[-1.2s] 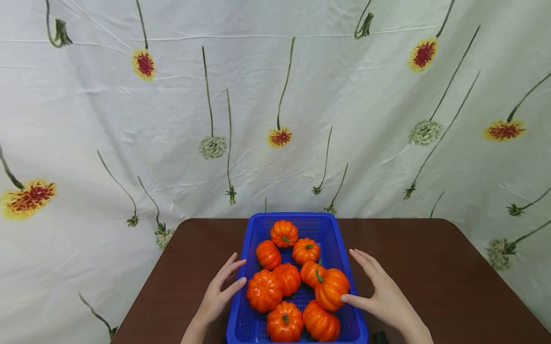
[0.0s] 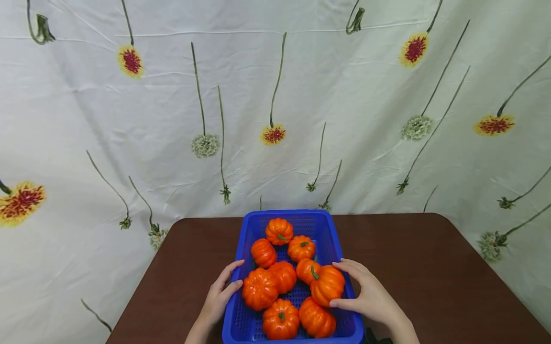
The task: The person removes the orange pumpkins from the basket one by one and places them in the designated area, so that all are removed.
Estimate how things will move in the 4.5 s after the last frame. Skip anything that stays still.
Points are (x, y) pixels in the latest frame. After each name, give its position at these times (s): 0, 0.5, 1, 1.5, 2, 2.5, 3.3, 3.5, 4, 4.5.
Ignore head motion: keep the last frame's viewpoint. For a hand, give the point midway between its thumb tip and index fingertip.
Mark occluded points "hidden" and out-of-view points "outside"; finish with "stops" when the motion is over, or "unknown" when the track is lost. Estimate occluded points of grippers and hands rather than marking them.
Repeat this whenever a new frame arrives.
small orange pumpkin: (327, 285) (336, 271) (357, 255) (365, 254) (357, 260) (355, 256) stops
right hand: (320, 282) (331, 266) (352, 255) (359, 254) (351, 261) (349, 259) (355, 257) (358, 254) (360, 243) (344, 249)

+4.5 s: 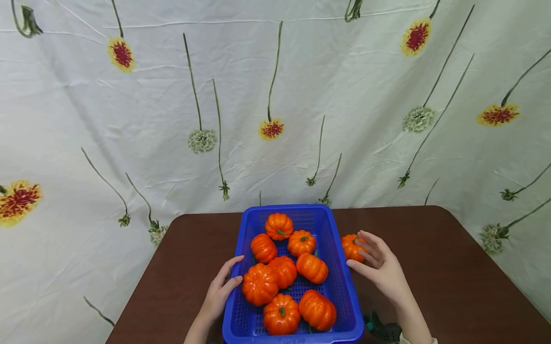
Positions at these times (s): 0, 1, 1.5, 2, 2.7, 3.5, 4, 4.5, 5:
small orange pumpkin: (318, 311) (318, 311) (318, 311) (316, 310) (315, 311) (324, 276) (346, 250) (374, 239) (387, 241)
right hand: (344, 245) (305, 286) (296, 299) (300, 310) (299, 310) (322, 268) (346, 246) (373, 236) (386, 241)

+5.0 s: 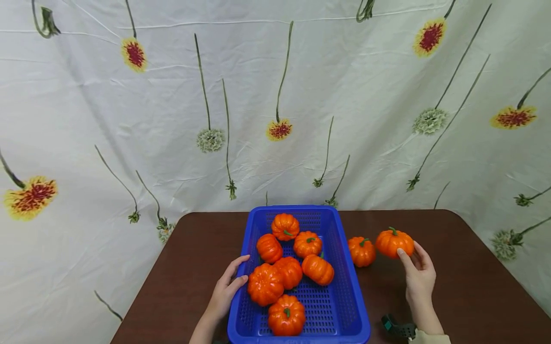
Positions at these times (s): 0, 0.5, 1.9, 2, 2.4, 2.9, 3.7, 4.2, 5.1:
right hand: (393, 244) (399, 251) (393, 255) (394, 254) (397, 247) (388, 238) (338, 239) (314, 249) (300, 263)

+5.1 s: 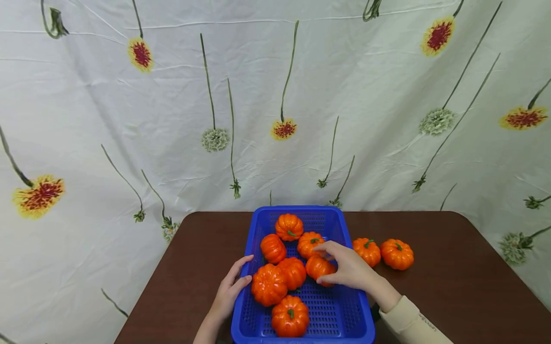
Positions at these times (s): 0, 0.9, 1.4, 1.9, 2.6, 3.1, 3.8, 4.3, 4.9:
small orange pumpkin: (321, 269) (322, 269) (341, 257) (373, 249) (414, 248) (433, 257) (434, 265) stops
right hand: (304, 264) (308, 263) (341, 251) (375, 246) (414, 245) (430, 250) (425, 258) (420, 260) (419, 261)

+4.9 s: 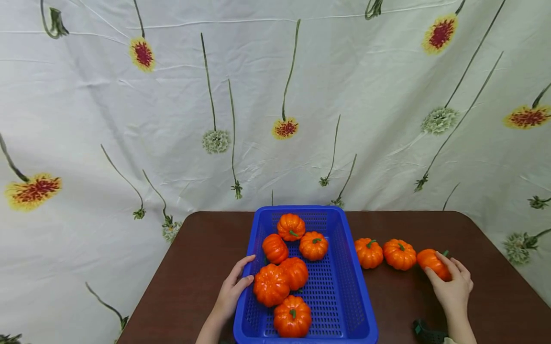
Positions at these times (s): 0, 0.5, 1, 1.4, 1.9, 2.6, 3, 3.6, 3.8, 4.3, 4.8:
right hand: (422, 261) (432, 264) (428, 263) (428, 260) (437, 253) (388, 226) (358, 220) (307, 229) (293, 234) (270, 250) (263, 267)

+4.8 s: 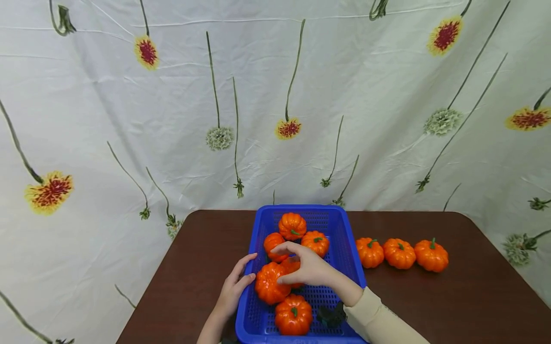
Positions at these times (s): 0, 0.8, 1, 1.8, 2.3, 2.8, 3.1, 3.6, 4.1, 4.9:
small orange pumpkin: (273, 284) (273, 284) (274, 284) (282, 264) (307, 248) (348, 237) (365, 242) (382, 253) (386, 269) (383, 283)
right hand: (265, 265) (260, 280) (261, 283) (271, 257) (299, 244) (341, 232) (361, 235) (376, 246) (381, 265) (375, 281)

